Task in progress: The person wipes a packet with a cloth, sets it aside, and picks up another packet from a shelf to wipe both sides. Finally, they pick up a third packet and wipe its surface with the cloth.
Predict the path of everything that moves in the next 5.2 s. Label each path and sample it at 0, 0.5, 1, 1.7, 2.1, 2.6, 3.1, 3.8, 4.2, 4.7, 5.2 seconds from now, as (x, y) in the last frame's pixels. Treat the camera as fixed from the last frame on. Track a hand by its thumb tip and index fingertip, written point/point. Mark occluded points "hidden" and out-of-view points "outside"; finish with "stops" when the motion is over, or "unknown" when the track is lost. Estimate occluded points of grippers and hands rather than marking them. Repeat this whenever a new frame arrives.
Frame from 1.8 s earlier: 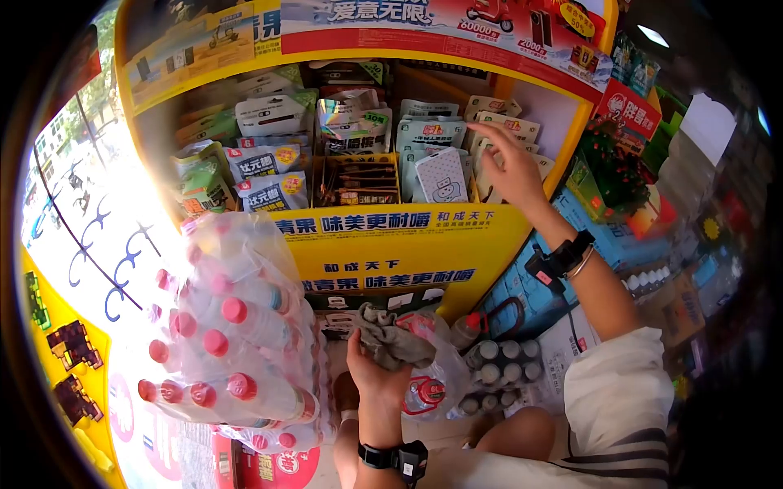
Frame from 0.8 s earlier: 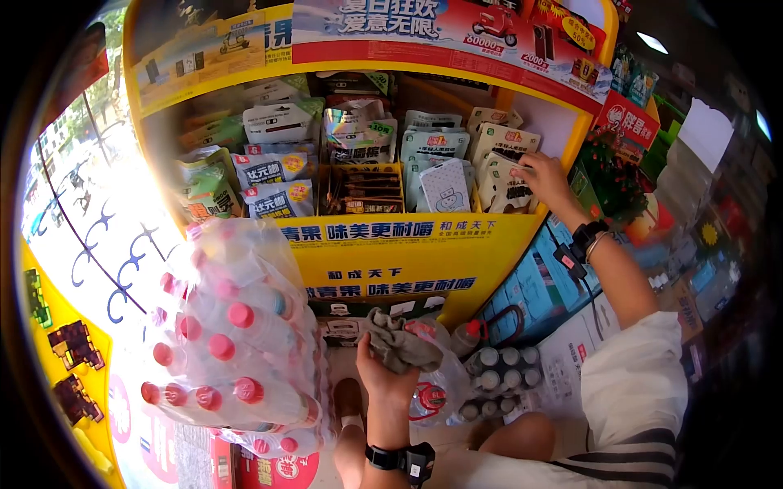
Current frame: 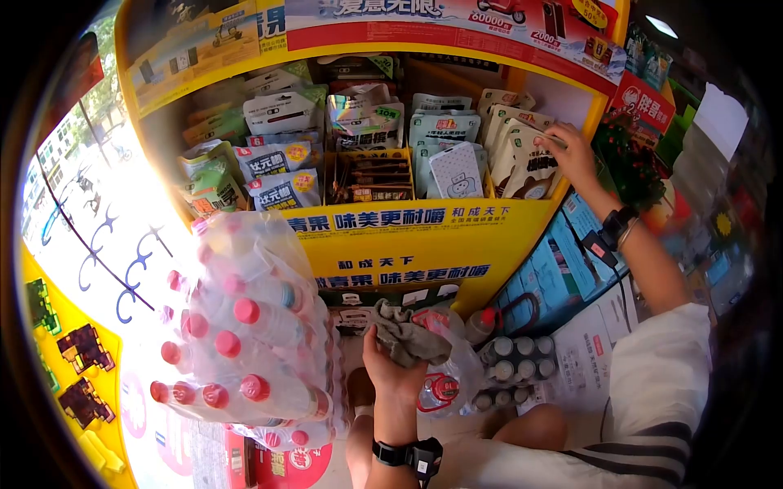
gray cloth: (407, 335) (404, 335) (385, 347) (364, 476) outside outside outside (421, 391) (458, 317) (444, 322) (430, 327)
bunch of cream snack packets: (524, 159) (563, 157) (703, 283) (641, 345) (648, 355) (658, 371) (669, 391) hidden hidden hidden hidden
cream snack packet with brown cat picture: hidden hidden hidden hidden hidden hidden (674, 389) (462, 466) (475, 327) (480, 316) (446, 327)
left hand: (374, 324)/(392, 305) (372, 323)/(389, 304) (356, 333)/(375, 316) (335, 483)/(343, 452) outside/(313, 485) outside outside (427, 467)/(419, 430) (465, 331)/(449, 312) (487, 343)/(469, 334) (451, 333)/(444, 326)
right hand: (538, 137)/(548, 135) (611, 125)/(615, 126) (743, 255)/(740, 253) (663, 327)/(667, 334) (668, 351)/(670, 341) (667, 399)/(671, 387) (702, 368)/(704, 364) (487, 418)/(502, 377) (485, 319)/(465, 310) (490, 325)/(474, 313) (467, 346)/(452, 313)

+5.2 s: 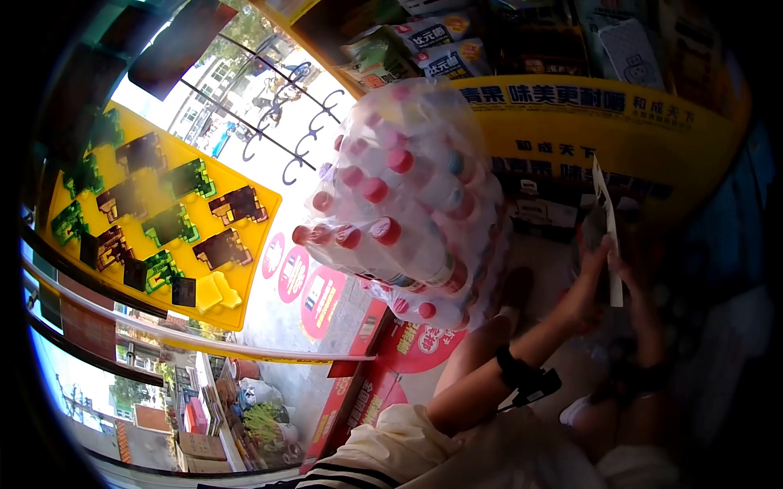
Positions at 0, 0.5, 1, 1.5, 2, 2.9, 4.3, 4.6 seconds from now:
gray cloth: (593, 227) (623, 231) (596, 211) (577, 192) (637, 247) hidden (642, 242) (643, 264)
cream snack packet with brown cat picture: (608, 232) (621, 210) (593, 217) (585, 258) (661, 220) (609, 227) (574, 206) (571, 194)
left hand: (611, 239)/(609, 235) (614, 249)/(613, 237) (590, 224)/(573, 198) (577, 203)/(566, 186) (644, 277)/(637, 242) (611, 234)/(622, 235) (543, 198)/(593, 188) (551, 200)/(586, 187)
right hand: (621, 261)/(619, 219) (633, 245)/(633, 221) (622, 259)/(615, 226) (585, 294)/(584, 242) (684, 246)/(661, 225) (633, 261)/(627, 224) (644, 249)/(651, 226) (658, 263)/(657, 233)

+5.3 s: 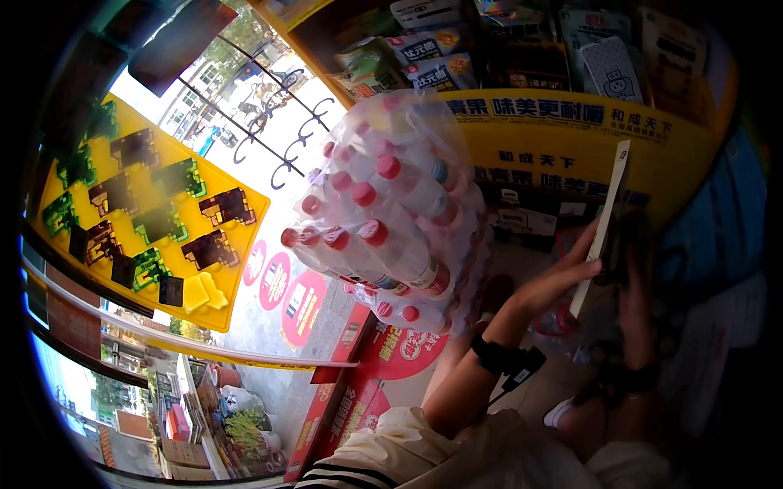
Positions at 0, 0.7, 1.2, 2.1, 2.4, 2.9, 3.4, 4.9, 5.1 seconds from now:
gray cloth: (624, 244) (591, 253) (626, 257) (631, 266) (627, 254) (575, 284) (617, 271) (580, 282) (579, 278)
cream snack packet with brown cat picture: (603, 229) (560, 218) (606, 261) (611, 262) (604, 266) (570, 244) (568, 234) (561, 222) (556, 232)
left hand: (600, 262)/(604, 215) (553, 215)/(572, 207) (609, 257)/(615, 260) (614, 251)/(632, 268) (610, 246)/(632, 259) (558, 220)/(594, 223) (556, 208)/(589, 217) (555, 215)/(598, 224) (551, 216)/(588, 224)
right hand: (632, 242)/(638, 223) (588, 270)/(595, 249) (633, 245)/(638, 230) (640, 254)/(646, 237) (630, 257)/(636, 235) (580, 302)/(580, 280) (619, 283)/(621, 263) (587, 299)/(588, 286) (579, 304)/(579, 288)

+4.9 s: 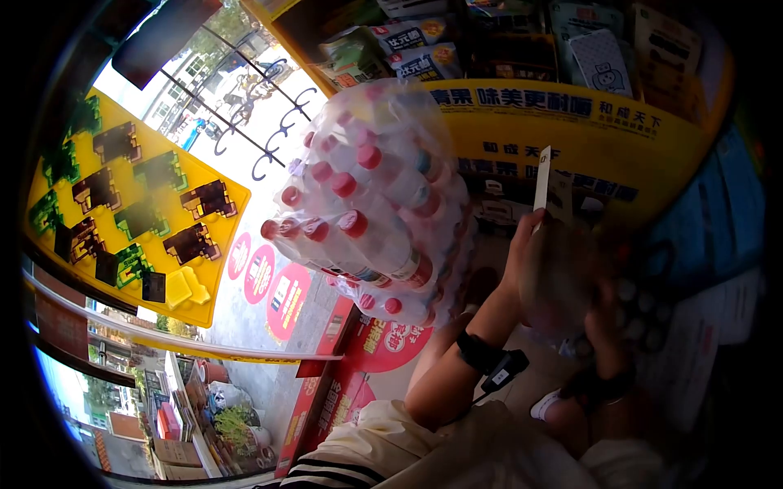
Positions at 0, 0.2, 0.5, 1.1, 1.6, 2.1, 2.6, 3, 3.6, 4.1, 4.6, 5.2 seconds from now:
gray cloth: (565, 275) (564, 270) (614, 246) (592, 244) (590, 257) (596, 251) hidden hidden hidden (594, 255) (599, 224) (604, 225)
cream snack packet with brown cat picture: (546, 214) (541, 224) (580, 250) (560, 229) (545, 217) (565, 220) (559, 224) (556, 217) (564, 240) (556, 225) (571, 239) (573, 245)
left hand: (539, 207)/(584, 216) (535, 207)/(573, 216) (583, 263)/(590, 266) (538, 218)/(568, 207) (515, 210)/(554, 193) (577, 225)/(535, 194) (535, 209)/(560, 204) (533, 221)/(564, 216) (548, 262)/(578, 225) (528, 207)/(579, 201) (557, 219)/(591, 223) (568, 226)/(591, 240)
right hand: (573, 292)/(574, 279) (564, 297)/(564, 281) (609, 251)/(618, 230) (592, 258)/(597, 237) (595, 268)/(591, 256) (568, 273)/(583, 229) (610, 246)/(596, 225) (605, 246)/(589, 225) (605, 239)/(590, 224) (597, 237)/(590, 229) (591, 248)/(600, 227) (597, 244)/(596, 223)

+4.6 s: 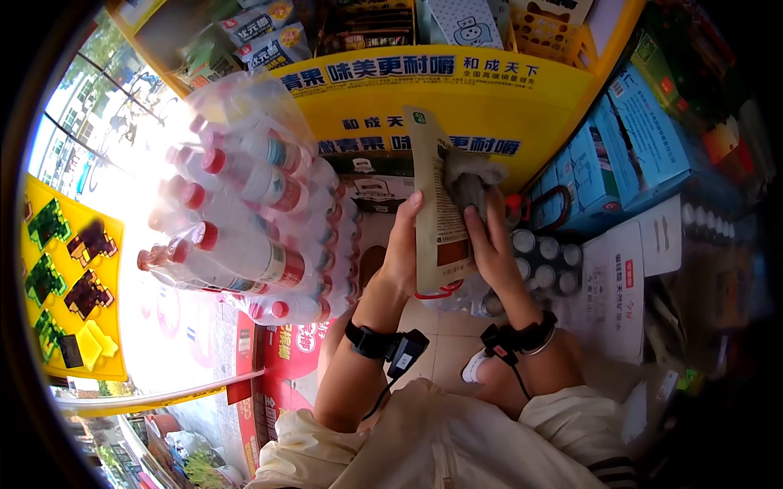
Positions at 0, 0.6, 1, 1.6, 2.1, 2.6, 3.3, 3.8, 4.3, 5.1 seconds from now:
gray cloth: (472, 181) (479, 182) (477, 187) (481, 180) (453, 199) (442, 212) (409, 245) (449, 200) (418, 232) (426, 213)
cream snack packet with brown cat picture: (438, 203) (444, 209) (440, 208) (439, 208) (440, 217) (431, 210) (402, 195) (418, 214) (387, 205) (377, 203)
left hand: (414, 184)/(461, 181) (432, 190)/(468, 199) (429, 187)/(470, 201) (425, 192)/(461, 208) (441, 213)/(465, 190) (411, 187)/(451, 188) (376, 176)/(431, 172) (393, 191)/(431, 178) (357, 184)/(406, 170) (371, 200)/(390, 170)
right hand: (467, 207)/(474, 184) (473, 203)/(470, 180) (468, 216)/(466, 191) (473, 204)/(473, 185) (455, 232)/(449, 208) (444, 236)/(446, 214) (419, 266)/(414, 248) (448, 225)/(448, 210) (428, 257)/(426, 237) (430, 242)/(430, 225)

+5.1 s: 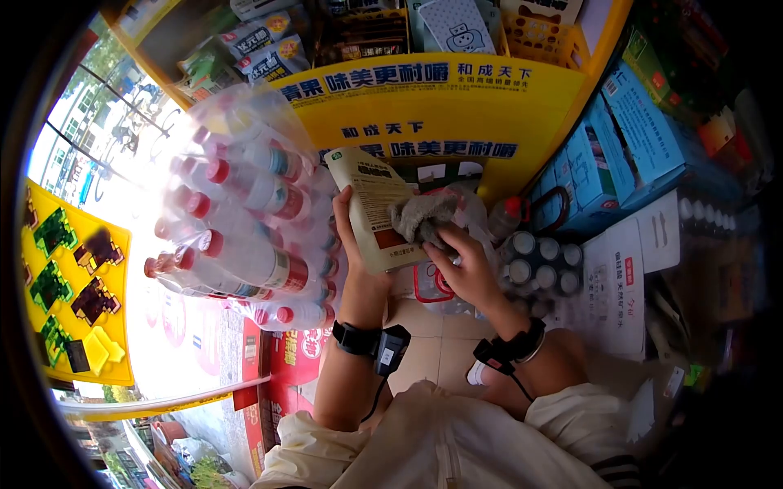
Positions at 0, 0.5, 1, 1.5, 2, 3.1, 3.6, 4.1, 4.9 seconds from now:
gray cloth: (425, 218) (421, 223) (460, 233) (464, 214) (427, 229) (428, 216) (414, 248) (432, 229) (516, 196)
cream snack packet with brown cat picture: (376, 209) (342, 205) (399, 185) (398, 171) (375, 199) (361, 207) (389, 206) (419, 206) (440, 218)
left hand: (370, 206)/(388, 177) (306, 188)/(353, 160) (360, 176)/(385, 167) (397, 180)/(360, 170) (364, 181)/(401, 178) (326, 189)/(368, 167) (359, 187)/(405, 174) (392, 187)/(440, 181) (452, 226)/(448, 188)
right hand: (428, 246)/(428, 229) (429, 250)/(428, 236) (462, 210)/(460, 194) (445, 231)/(457, 210) (418, 272)/(421, 239) (430, 246)/(431, 221) (419, 275)/(419, 254) (436, 266)/(438, 245) (528, 187)/(519, 180)

